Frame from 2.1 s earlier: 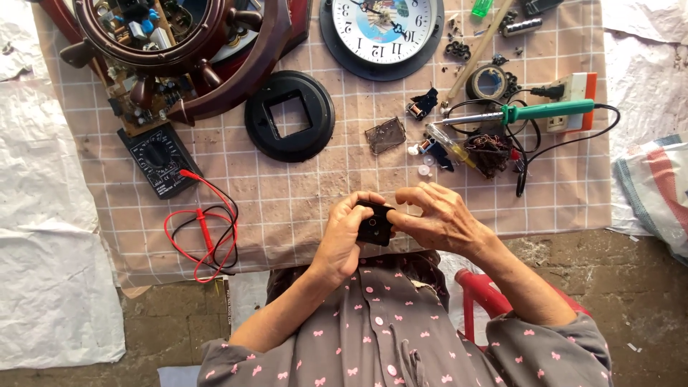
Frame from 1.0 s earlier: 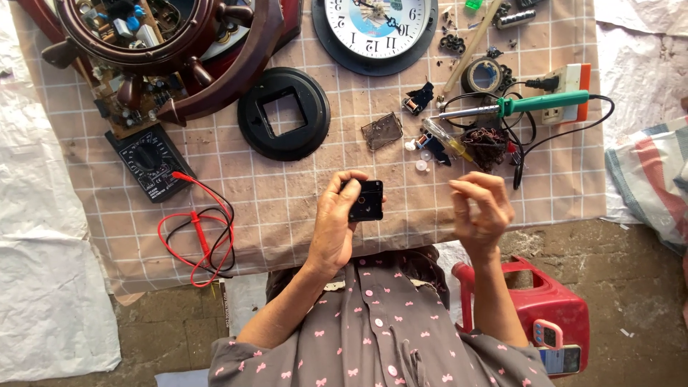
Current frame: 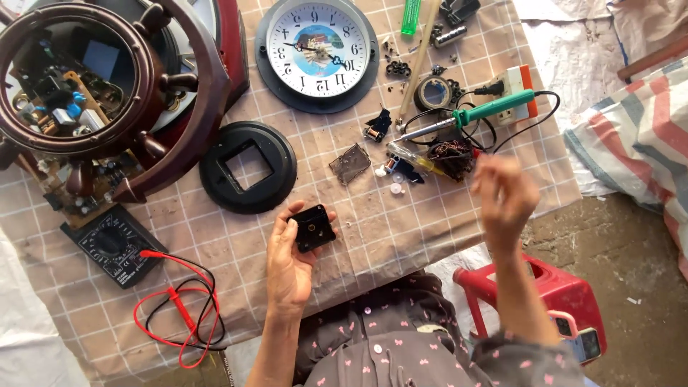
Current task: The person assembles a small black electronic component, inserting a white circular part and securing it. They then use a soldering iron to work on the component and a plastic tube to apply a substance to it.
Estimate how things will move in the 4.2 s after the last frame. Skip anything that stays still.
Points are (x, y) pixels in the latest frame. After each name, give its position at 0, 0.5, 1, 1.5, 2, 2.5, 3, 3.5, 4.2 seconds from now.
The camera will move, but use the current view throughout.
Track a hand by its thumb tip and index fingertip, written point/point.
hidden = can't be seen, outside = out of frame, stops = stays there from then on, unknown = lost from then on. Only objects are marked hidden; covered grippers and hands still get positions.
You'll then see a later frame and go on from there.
black square clock movement case: (312, 228) (310, 230) (311, 235) (310, 231) (330, 250) (338, 256) (337, 259) (338, 263) (339, 268)
long yellowish glue stick: (419, 59) (420, 62) (450, 45) (484, 159) (441, 210) (429, 214) (433, 220) (441, 225) (442, 233)
left hand: (294, 224)/(301, 206) (297, 225)/(301, 209) (298, 231)/(304, 213) (283, 229)/(300, 205) (303, 244)/(325, 223) (314, 247)/(340, 226) (313, 248)/(341, 228) (313, 250)/(344, 233) (314, 254)/(345, 240)
right hand: (486, 166)/(477, 169) (411, 54)/(427, 59) (437, 79)/(436, 79) (508, 149)/(477, 145) (459, 209)/(433, 204) (420, 219)/(413, 210) (406, 226)/(403, 217) (366, 253)/(366, 245) (367, 258)/(370, 252)

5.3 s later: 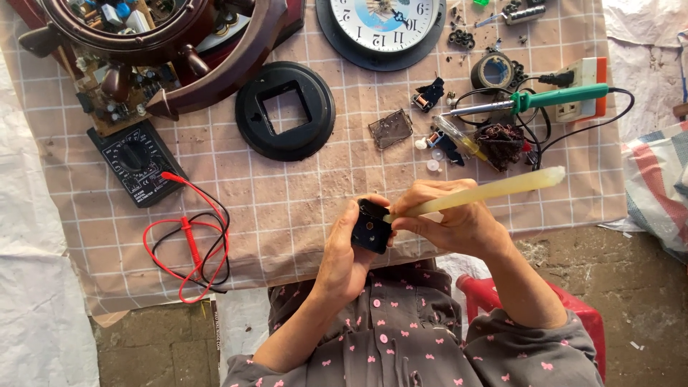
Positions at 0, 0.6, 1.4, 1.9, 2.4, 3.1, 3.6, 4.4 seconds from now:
long yellowish glue stick: (476, 195) (527, 225) (509, 254) (505, 258) (524, 251) (496, 197) (481, 200) (500, 252)
left hand: (351, 203)/(382, 202) (350, 208)/(386, 199) (353, 211)/(389, 203) (353, 210)/(387, 203) (352, 211)/(388, 201) (359, 215)/(390, 201) (377, 224)/(387, 211) (371, 204)/(380, 187)
right hand: (392, 219)/(398, 219) (414, 220)/(420, 219) (415, 229)/(417, 237) (408, 230)/(405, 236) (416, 224)/(419, 226) (409, 214)/(415, 216) (398, 219)/(405, 217) (403, 217)/(409, 223)

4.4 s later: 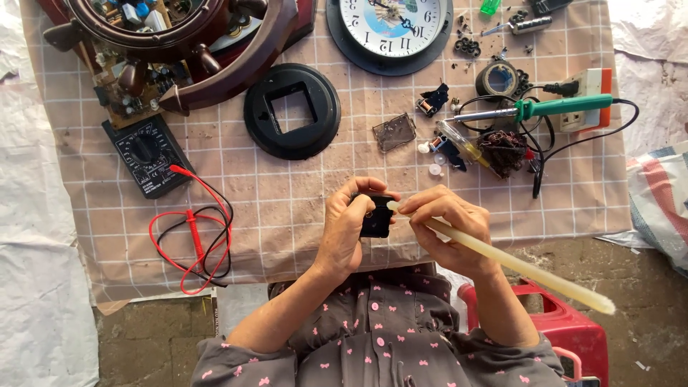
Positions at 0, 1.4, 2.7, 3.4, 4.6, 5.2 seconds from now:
black square clock movement case: (373, 216) (370, 211) (395, 219) (382, 198) (350, 196) (347, 199)
long yellowish glue stick: (500, 256) (491, 247) (405, 159) (507, 144) (516, 33) (476, 2)
left hand: (374, 205)/(384, 189) (372, 202)/(388, 184) (401, 208)/(411, 188) (384, 184)/(393, 172) (348, 184)/(354, 171) (345, 185)/(352, 172)
right hand: (405, 218)/(410, 224) (400, 214)/(405, 219) (397, 201)/(417, 200) (462, 182)/(460, 186) (501, 66)/(503, 87) (470, 17)/(486, 27)

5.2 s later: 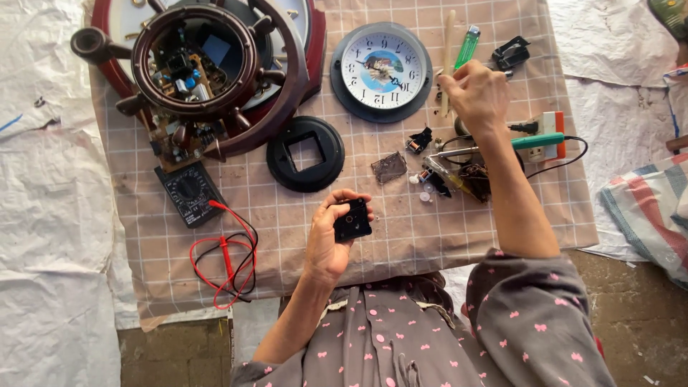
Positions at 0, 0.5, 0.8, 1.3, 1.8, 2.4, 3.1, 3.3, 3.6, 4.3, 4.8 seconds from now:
black square clock movement case: (350, 219) (373, 225) (373, 238) (381, 235) (382, 209) (373, 203) stops
long yellowish glue stick: (446, 62) (446, 80) stops
left hand: (348, 208)/(353, 198) (360, 194)/(382, 200) (360, 205)/(384, 213) (367, 199)/(387, 199) (368, 201)/(351, 176) (379, 226)/(360, 179) (378, 222)/(360, 180) (374, 222)/(358, 182) (371, 220)/(357, 182) (371, 217)/(360, 178) (377, 218)/(359, 179)
right hand: (442, 74)/(456, 81) (391, 217)/(386, 208) (382, 227)/(381, 223) (390, 223)/(388, 220) (391, 197)/(391, 197) (410, 187)/(405, 183) (474, 191)/(470, 187) (467, 190)/(464, 187) (489, 192)/(485, 189) (445, 186)/(445, 183) (427, 191)/(431, 188)

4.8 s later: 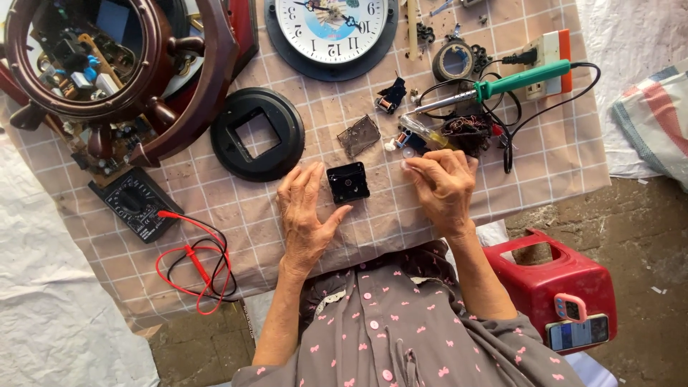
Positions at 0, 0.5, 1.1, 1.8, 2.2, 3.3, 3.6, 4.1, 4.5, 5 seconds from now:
small translucent white gear: (406, 163) (417, 185) (430, 167) (419, 178) (415, 179) (417, 176) (417, 172) (416, 166) (424, 172) (418, 170)
left hand: (352, 205)/(322, 166) (321, 200)/(306, 181) (314, 203)/(310, 190) (313, 204)/(314, 191) (311, 205)/(314, 191) (310, 209)/(310, 197) (312, 208)/(311, 194) (313, 203)/(312, 190) (336, 188)/(333, 173) (388, 157)/(388, 147)
right hand: (405, 165)/(410, 162) (423, 178)/(414, 182) (445, 166)/(436, 167) (432, 173)/(432, 169) (424, 173)/(426, 169) (424, 169)/(422, 171) (423, 169)/(423, 166) (411, 168)/(415, 164) (433, 166)/(432, 161) (424, 167)/(424, 163)

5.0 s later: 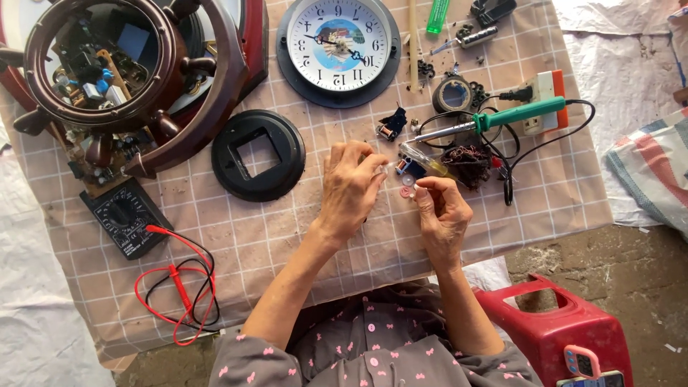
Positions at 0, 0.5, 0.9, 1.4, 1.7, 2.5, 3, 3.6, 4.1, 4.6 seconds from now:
black square clock movement case: (342, 207) (342, 207) (342, 207) (342, 207) (342, 207) (339, 208) (341, 211) (346, 214) (358, 216) (330, 212)
white plastic gear with shaft: (384, 169) (355, 182) (353, 186) (368, 205) (368, 210) (346, 210) (346, 211) (346, 213) (359, 216) (330, 211)
small translucent white gear: (414, 190) (399, 183) (387, 177) stops
left hand: (383, 176)/(383, 166) (357, 189)/(357, 168) (347, 190)/(354, 181) (365, 211)/(361, 207) (372, 222)/(367, 217) (349, 234)/(326, 189) (352, 227)/(329, 193) (354, 235)/(327, 197) (365, 249)/(336, 189) (347, 241)/(324, 185)
right hand: (419, 184)/(419, 182) (379, 181)/(386, 174) (404, 179)/(403, 175) (367, 211)/(371, 205) (373, 213)/(379, 207) (346, 211)/(346, 210) (340, 213)/(337, 215) (369, 208)/(365, 205) (374, 214)/(368, 216) (377, 214)/(366, 210)

